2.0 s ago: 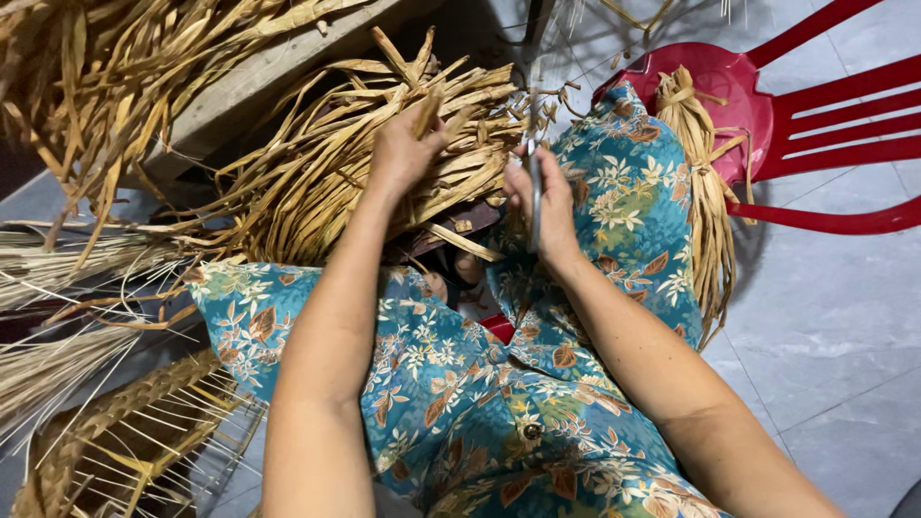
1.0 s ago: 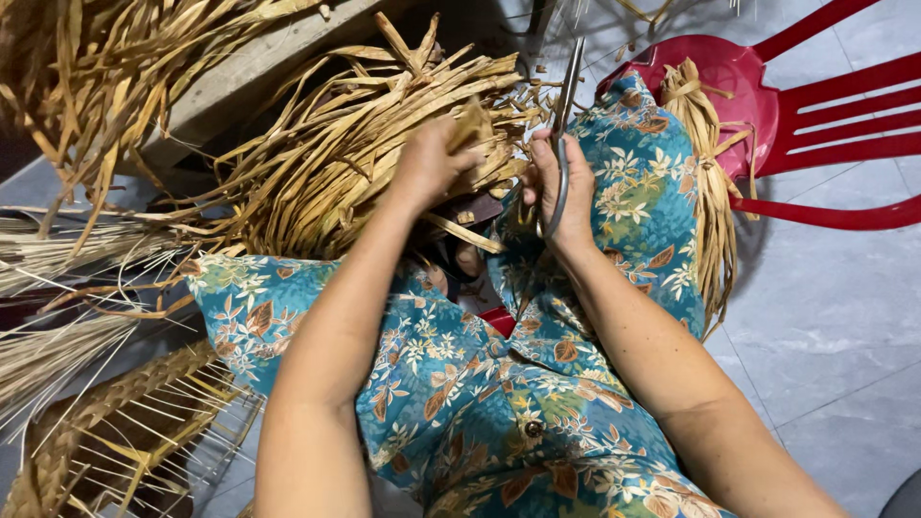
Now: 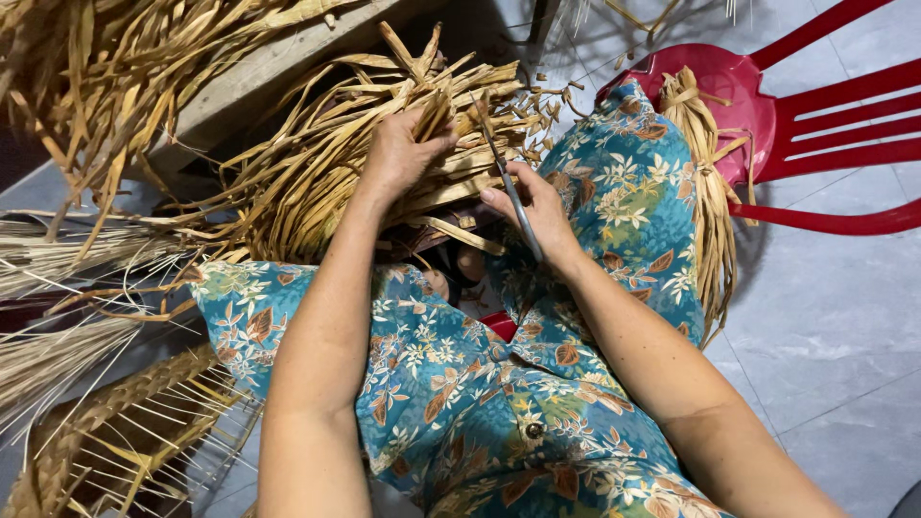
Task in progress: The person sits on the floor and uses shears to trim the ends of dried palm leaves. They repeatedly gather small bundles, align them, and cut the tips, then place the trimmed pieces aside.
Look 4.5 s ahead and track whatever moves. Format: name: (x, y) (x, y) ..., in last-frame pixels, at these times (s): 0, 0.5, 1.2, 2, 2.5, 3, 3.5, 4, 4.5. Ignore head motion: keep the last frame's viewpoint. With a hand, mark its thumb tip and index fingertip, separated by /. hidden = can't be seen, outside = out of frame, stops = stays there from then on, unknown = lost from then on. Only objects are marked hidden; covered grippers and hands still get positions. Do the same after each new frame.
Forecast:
metal shears: (505, 178) (496, 171) (488, 173) (543, 149) (572, 141) (554, 147) (499, 180) (512, 171) (562, 148)
small bundle of dried palm leaves: (430, 121) (437, 130) (436, 126) (367, 80) (484, 159) (446, 140) (414, 118) (421, 119) (478, 158)
left hand: (453, 140)/(449, 130) (463, 137)/(463, 134) (459, 130)/(461, 133) (405, 83)/(405, 99) (459, 177)/(468, 171) (452, 166)/(453, 148) (441, 137)/(433, 132) (451, 138)/(442, 131) (470, 187)/(470, 155)
right hand: (484, 194)/(494, 174) (473, 190)/(487, 163) (462, 197)/(482, 165) (518, 158)/(517, 153) (551, 146)/(547, 141) (532, 153)/(530, 147) (479, 202)/(485, 182) (496, 187)/(498, 177) (540, 156)/(540, 148)

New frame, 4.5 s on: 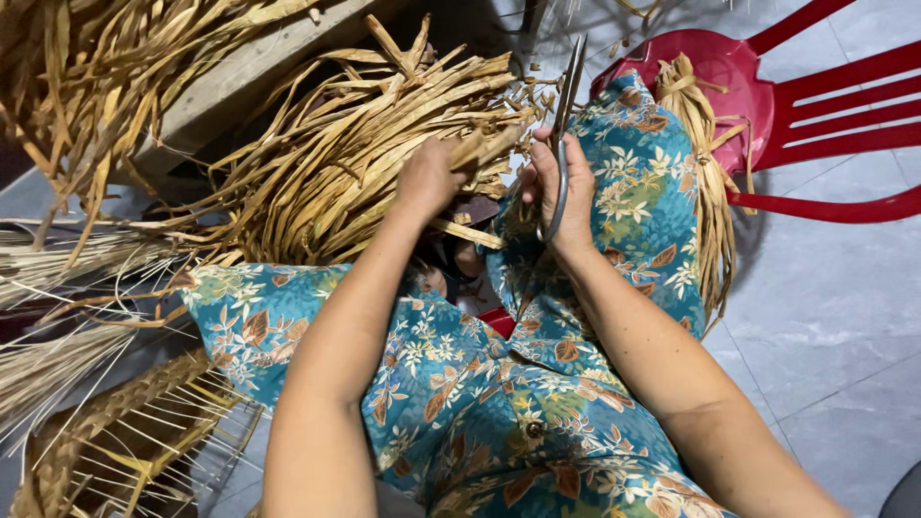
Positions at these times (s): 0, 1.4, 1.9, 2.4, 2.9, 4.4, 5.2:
metal shears: (557, 138) (508, 160) (545, 140) (542, 141) (489, 180) (513, 157) (531, 146)
small bundle of dried palm leaves: (472, 150) (427, 130) (497, 230) (412, 129) (411, 122) (399, 117) (438, 134)
left hand: (464, 180)/(463, 147) (452, 157)/(444, 135) (478, 225)/(480, 224) (440, 163)/(435, 143) (442, 151)/(434, 137) (423, 147)/(414, 138) (458, 158)/(455, 148)
right hand: (535, 147)/(534, 138) (491, 182)/(493, 176) (527, 146)/(523, 145) (521, 154)/(516, 146) (474, 202)/(475, 180) (494, 173)/(494, 162) (509, 160)/(506, 157)

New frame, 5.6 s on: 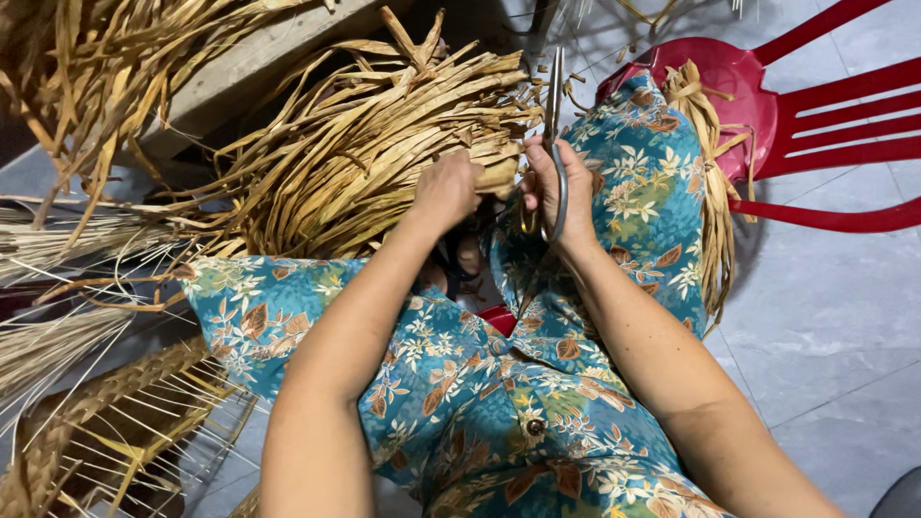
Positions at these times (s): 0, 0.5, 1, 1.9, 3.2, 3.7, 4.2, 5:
metal shears: (551, 144) (512, 166) (502, 178) (499, 174) (533, 150) (509, 165) stops
small bundle of dried palm leaves: (492, 176) (409, 108) (407, 107) (436, 126) (414, 98) (423, 107) stops
left hand: (472, 189)/(475, 172) (429, 131)/(431, 119) (432, 128)/(427, 127) (460, 139)/(451, 143) (433, 127)/(426, 96) (449, 133)/(437, 122) (451, 121)/(441, 114) (447, 137)/(436, 130)
right hand: (534, 147)/(528, 147) (495, 178)/(496, 172) (494, 191)/(488, 181) (479, 201)/(492, 171) (513, 166)/(511, 160) (488, 181)/(490, 170) (482, 191)/(488, 177) (485, 191)/(492, 175)

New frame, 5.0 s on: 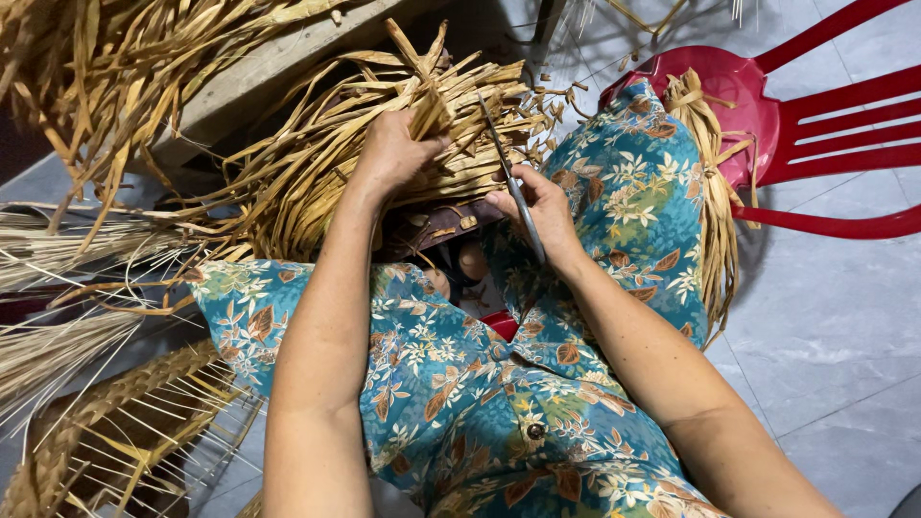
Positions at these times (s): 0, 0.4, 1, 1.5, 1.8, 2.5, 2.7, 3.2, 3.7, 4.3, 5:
metal shears: (511, 178) (505, 181) (517, 169) (506, 173) (518, 176) (503, 173) (505, 173) (521, 168) (524, 168) (528, 157) (508, 165)
small bundle of dried palm leaves: (427, 117) (451, 132) (372, 92) (433, 77) (452, 105) (436, 106) (437, 103) (426, 84) (430, 94) (443, 94) (428, 110)
left hand: (451, 146)/(440, 139) (471, 151)/(467, 133) (396, 101)/(396, 75) (444, 100)/(442, 87) (449, 131)/(449, 113) (461, 128)/(451, 108) (463, 130)/(451, 113) (437, 114)/(431, 92) (423, 127)/(419, 96) (438, 123)/(434, 91) (453, 128)/(444, 109)
right hand: (488, 198)/(495, 183) (485, 201)/(493, 182) (494, 189)/(500, 179) (487, 192)/(495, 180) (499, 189)/(504, 178) (484, 192)/(493, 174) (487, 192)/(490, 175) (501, 184)/(502, 174) (505, 183)/(504, 175) (510, 173)/(510, 166) (487, 180)/(498, 152)

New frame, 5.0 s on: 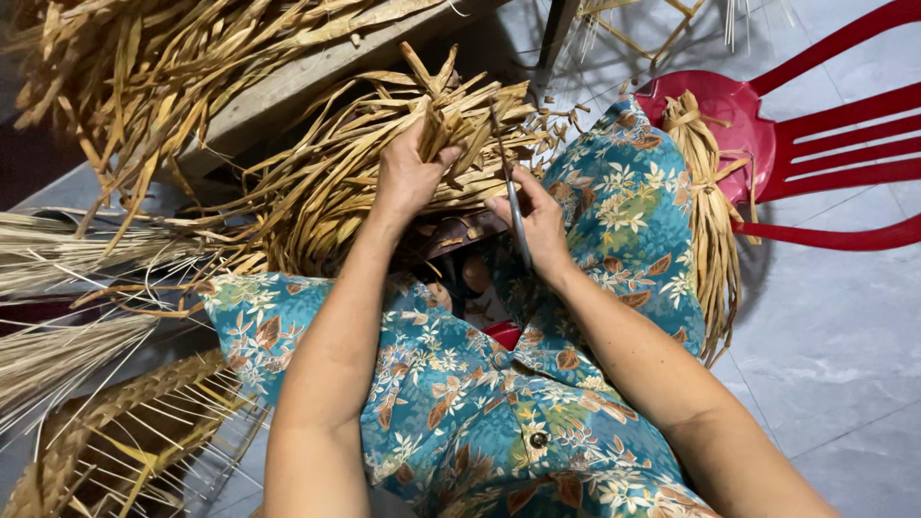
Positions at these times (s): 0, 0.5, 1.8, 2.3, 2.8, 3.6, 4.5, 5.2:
metal shears: (509, 187) (504, 175) (424, 178) (415, 174) (411, 178) (428, 268) (392, 340) (358, 162)
small bundle of dried palm leaves: (435, 135) (460, 138) (272, 164) hidden hidden (338, 362) (16, 250) (288, 345)
left hand: (458, 152)/(450, 134) (475, 150)/(470, 137) (265, 132)/(278, 127) unknown
right hand: (489, 201)/(500, 175) (480, 197)/(504, 161) (432, 208)/(425, 165) (425, 205)/(418, 160) (417, 198)/(416, 157) (400, 272)/(387, 259) (426, 350)/(383, 325) (408, 225)/(402, 202)

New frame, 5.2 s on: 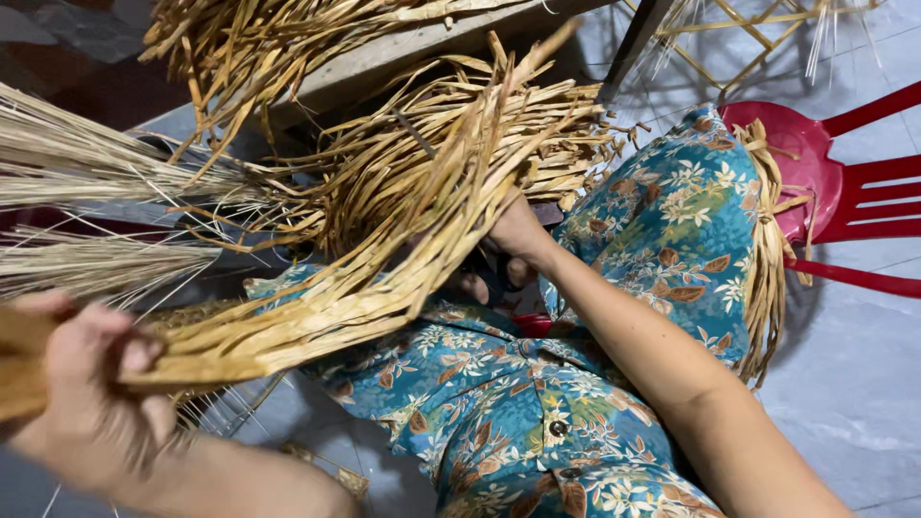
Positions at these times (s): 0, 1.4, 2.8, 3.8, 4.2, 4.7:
metal shears: (426, 147) (439, 194) (569, 253) (609, 250) (584, 247) (616, 244)
small bundle of dried palm leaves: (338, 302) (468, 230) (473, 235) (477, 241) (486, 247) (485, 246)
left hand: (80, 324)/(57, 319) (478, 239)/(467, 208) (479, 236)/(469, 204) (485, 243)/(472, 209) (489, 256)/(486, 215) (504, 274)/(481, 219)
right hand: (462, 215)/(459, 192) (500, 252)/(501, 230) (568, 303)/(577, 237) (592, 288)/(607, 234) (575, 300)/(591, 225) (597, 285)/(606, 225)

